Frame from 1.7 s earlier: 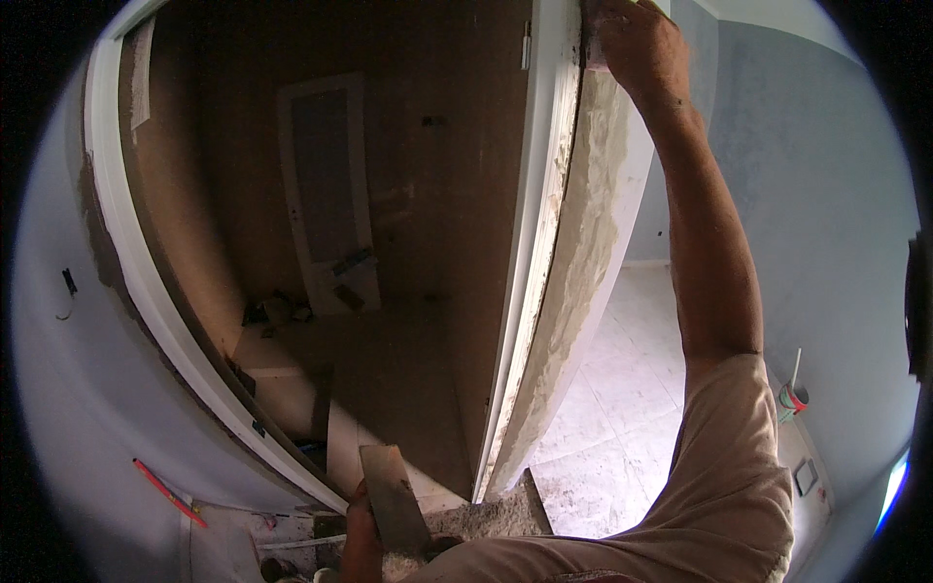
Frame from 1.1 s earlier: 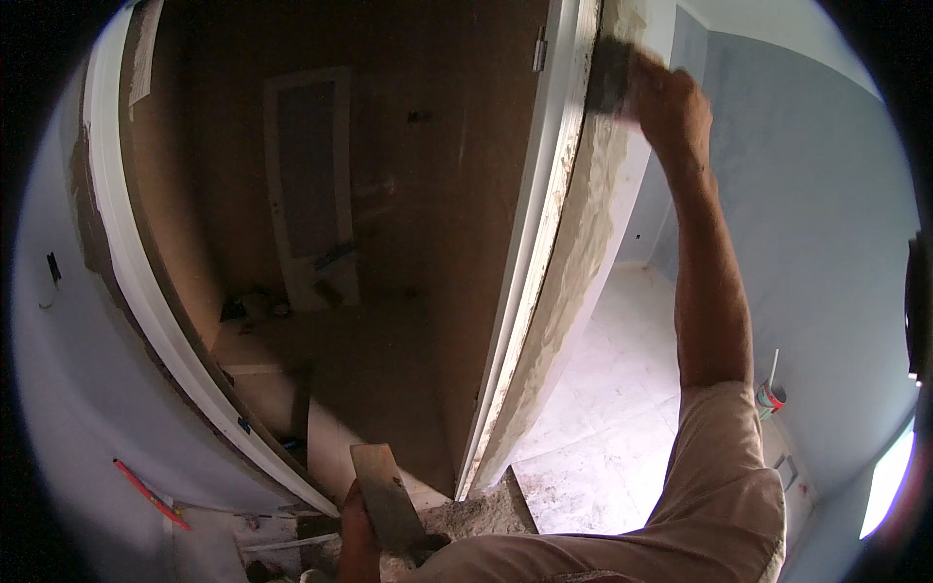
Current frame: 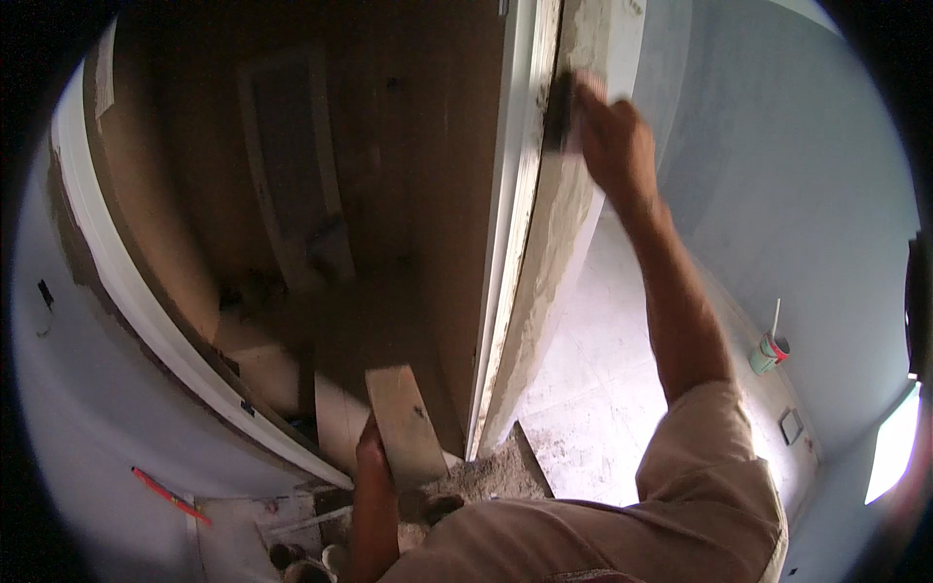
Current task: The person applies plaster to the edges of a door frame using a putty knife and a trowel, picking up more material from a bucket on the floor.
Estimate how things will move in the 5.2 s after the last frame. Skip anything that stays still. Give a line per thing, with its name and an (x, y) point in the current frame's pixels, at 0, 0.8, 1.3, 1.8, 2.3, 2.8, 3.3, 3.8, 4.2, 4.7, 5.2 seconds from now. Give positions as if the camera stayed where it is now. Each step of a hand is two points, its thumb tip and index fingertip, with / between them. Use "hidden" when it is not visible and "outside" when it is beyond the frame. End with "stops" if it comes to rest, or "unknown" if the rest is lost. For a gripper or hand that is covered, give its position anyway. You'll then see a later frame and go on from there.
rectangular wooden plastering trowel (float): (405, 424) (470, 400) (405, 457) (401, 461) (409, 460) (407, 461) (413, 462) (393, 452) (398, 451) (387, 453) (379, 452)
wide flat brush: (566, 112) (615, 88) outside outside outside outside (627, 7) (590, 121) (580, 86) (561, 172) (549, 271)
left hand: (380, 411)/(395, 399) (454, 394)/(461, 370) (386, 448)/(387, 433) (381, 452)/(387, 442) (383, 446)/(393, 436) (380, 447)/(393, 438) (392, 448)/(399, 436) (371, 437)/(380, 426) (378, 434)/(386, 426) (364, 440)/(369, 427) (352, 441)/(361, 434)
right hand: (589, 111)/(584, 86) (614, 99)/(634, 108) outside outside outside unknown

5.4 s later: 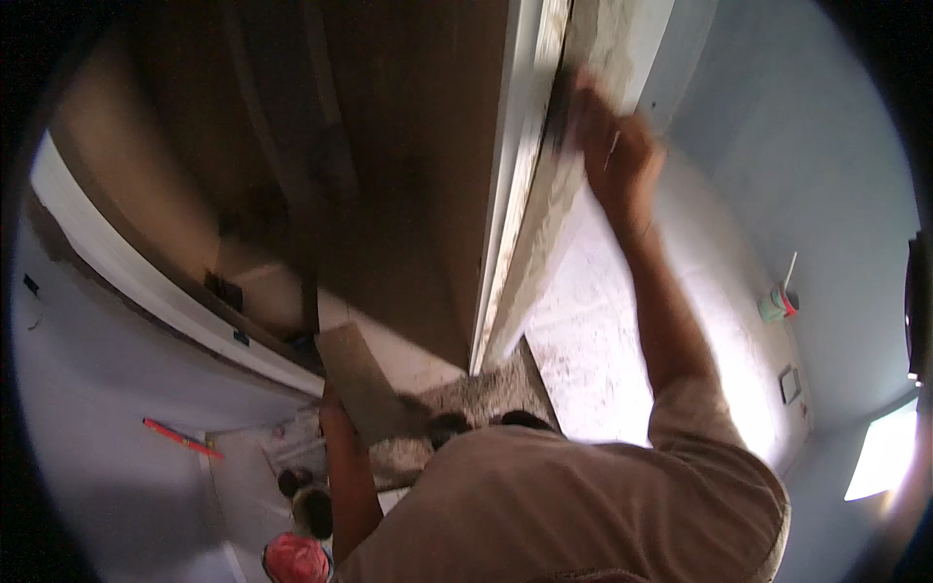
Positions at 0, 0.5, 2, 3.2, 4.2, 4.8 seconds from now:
rectangular wooden plastering trowel (float): (362, 382) (393, 414) hidden hidden (360, 415) hidden
wide flat brush: (566, 111) (524, 327) (488, 456) (483, 454) (449, 374) hidden
left hand: (326, 371)/(340, 357) (370, 413)/(383, 404) (336, 482)/(333, 485) (343, 479)/(333, 480) (352, 428)/(359, 418) unknown
right hand: (590, 114)/(585, 96) (529, 326)/(527, 320) (492, 455)/(493, 452) (481, 453)/(487, 452) (435, 367)/(435, 364) (595, 374)/(601, 386)

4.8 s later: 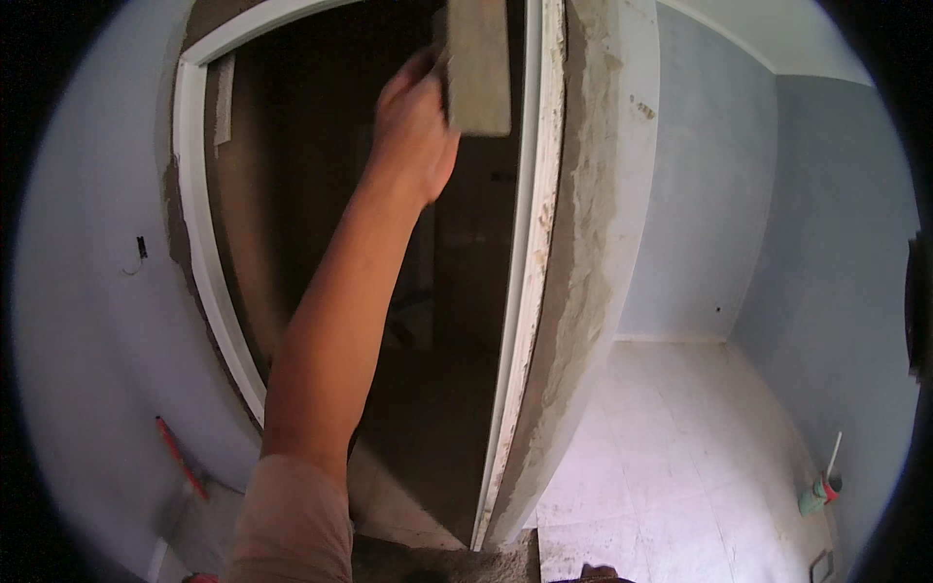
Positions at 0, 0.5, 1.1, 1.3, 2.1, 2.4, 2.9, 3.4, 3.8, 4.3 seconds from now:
rectangular wooden plastering trowel (float): (477, 61) (534, 18) (542, 23) (540, 23) (537, 31) (541, 37) (541, 56) (549, 90) (544, 150) (542, 119)
left hand: (446, 69)/(448, 53) (526, 11)/outside (532, 11)/outside (530, 6)/outside (545, 1)/outside (552, 4)/outside (548, 25)/(513, 6) (549, 66)/(532, 44) (550, 153)/(526, 116) (546, 116)/(532, 82)
right hand: (579, 563)/(584, 577) (593, 542)/(603, 555) (587, 541)/(598, 552) (585, 541)/(595, 550) (578, 542)/(589, 549) (577, 541)/(588, 547) stops

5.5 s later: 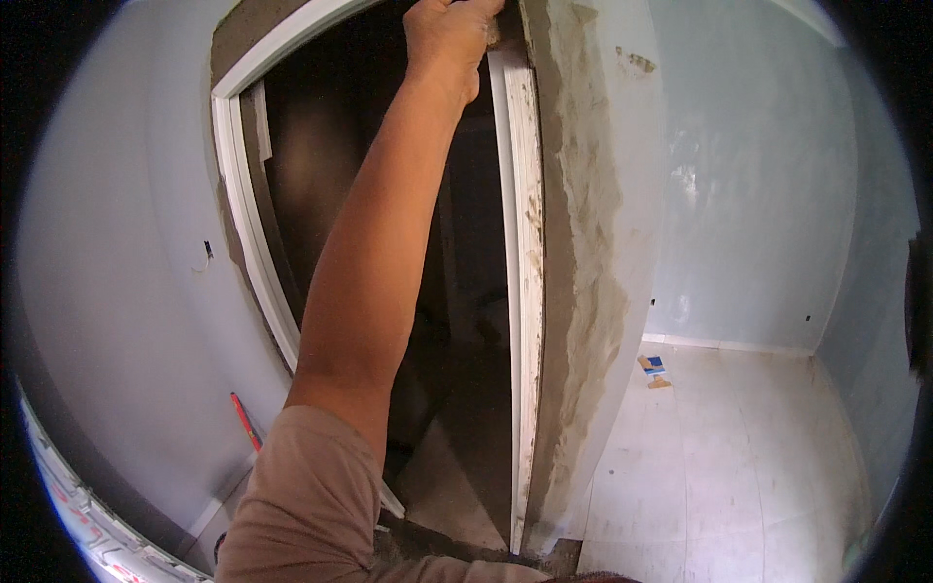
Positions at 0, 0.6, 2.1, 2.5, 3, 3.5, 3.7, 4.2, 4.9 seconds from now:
rectangular wooden plastering trowel (float): (509, 22) (529, 151) (524, 351) (522, 383) (520, 418) (512, 442) (518, 434) (511, 436) hidden
left hand: outside (520, 126)/(504, 91) (526, 369)/(495, 320) (523, 410)/(496, 369) (518, 446)/(493, 414) (510, 473)/(484, 439) (521, 465)/(486, 426) (509, 459)/(479, 420) (531, 451)/(540, 441)
right hand: (604, 574)/(618, 571) outside outside outside outside outside outside outside outside/(523, 577)

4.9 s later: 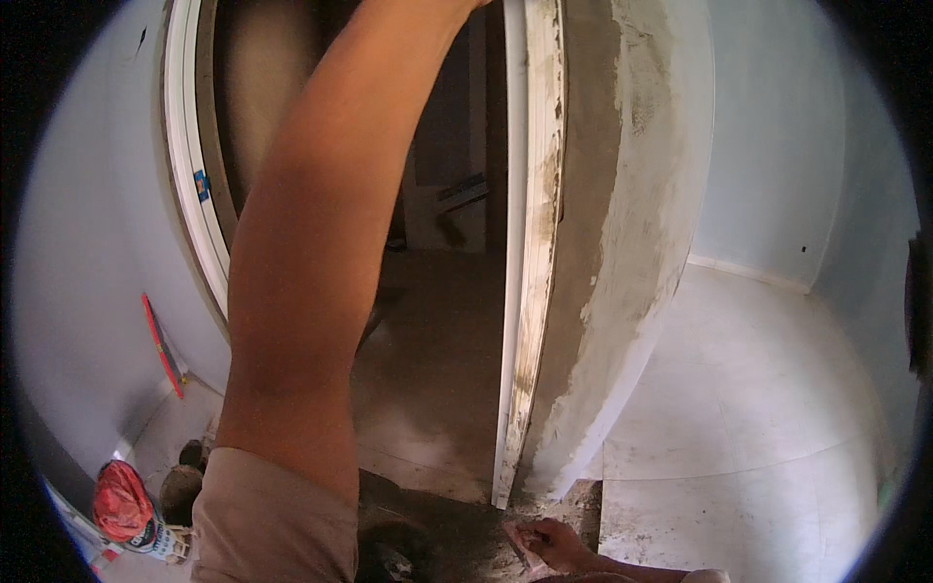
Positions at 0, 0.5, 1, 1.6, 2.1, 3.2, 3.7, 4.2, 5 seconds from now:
rectangular wooden plastering trowel (float): hidden hidden hidden (555, 211) (549, 285) (519, 387) (521, 387) (524, 368) (528, 337)
wide flat brush: (522, 542) (540, 538) (547, 547) (551, 546) (553, 548) (549, 544) (552, 543) (557, 539) (559, 537)
left hand: outside outside (555, 26)/(559, 3) (559, 140)/(544, 83) (556, 225)/(541, 155) (514, 411)/(490, 363) (520, 410)/(493, 362) (524, 388)/(492, 334) (526, 352)/(494, 296)
right hand: (527, 543)/(519, 529) (549, 544)/(543, 523) (559, 552)/(552, 530) (563, 547)/(556, 526) (563, 548)/(559, 528) (563, 543)/(555, 524) (565, 546)/(557, 524) (571, 542)/(564, 521) (574, 540)/(567, 517)

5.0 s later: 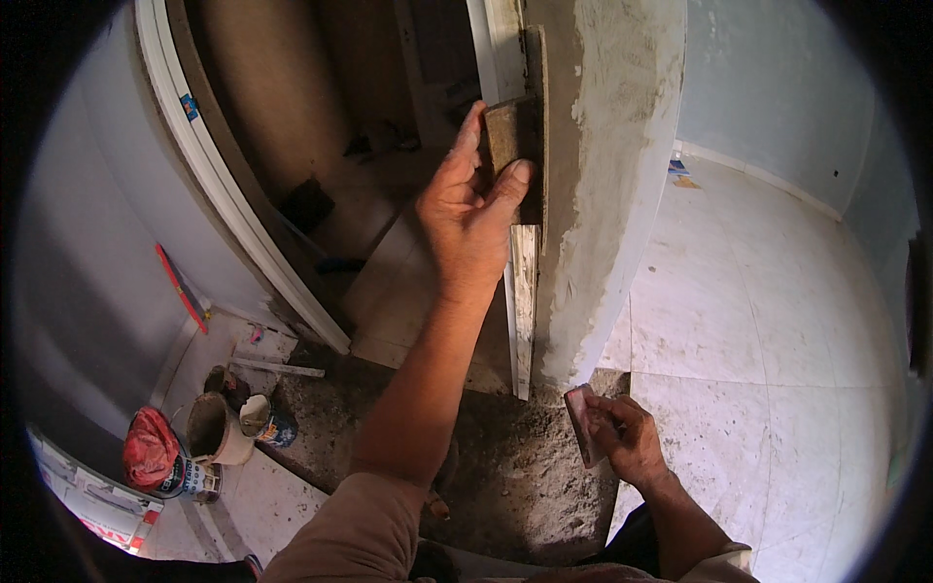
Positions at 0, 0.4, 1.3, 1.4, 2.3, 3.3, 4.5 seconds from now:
rectangular wooden plastering trowel (float): (523, 149) (546, 128) (516, 31) (502, 11) (519, 125) (525, 321) (528, 248)
wide flat brush: (585, 426) (595, 425) (602, 418) (598, 419) (602, 421) (612, 425) (614, 425)
left hand: (522, 164)/(480, 110) (538, 159)/(493, 103) (510, 48)/(473, 3) (504, 23)/outside (515, 124)/(484, 72) (517, 340)/(501, 308) (520, 273)/(494, 234)
right hand: (601, 430)/(594, 402) (607, 425)/(601, 404) (611, 419)/(608, 393) (610, 418)/(606, 395) (617, 423)/(610, 398) (627, 428)/(622, 402) (626, 427)/(622, 400)

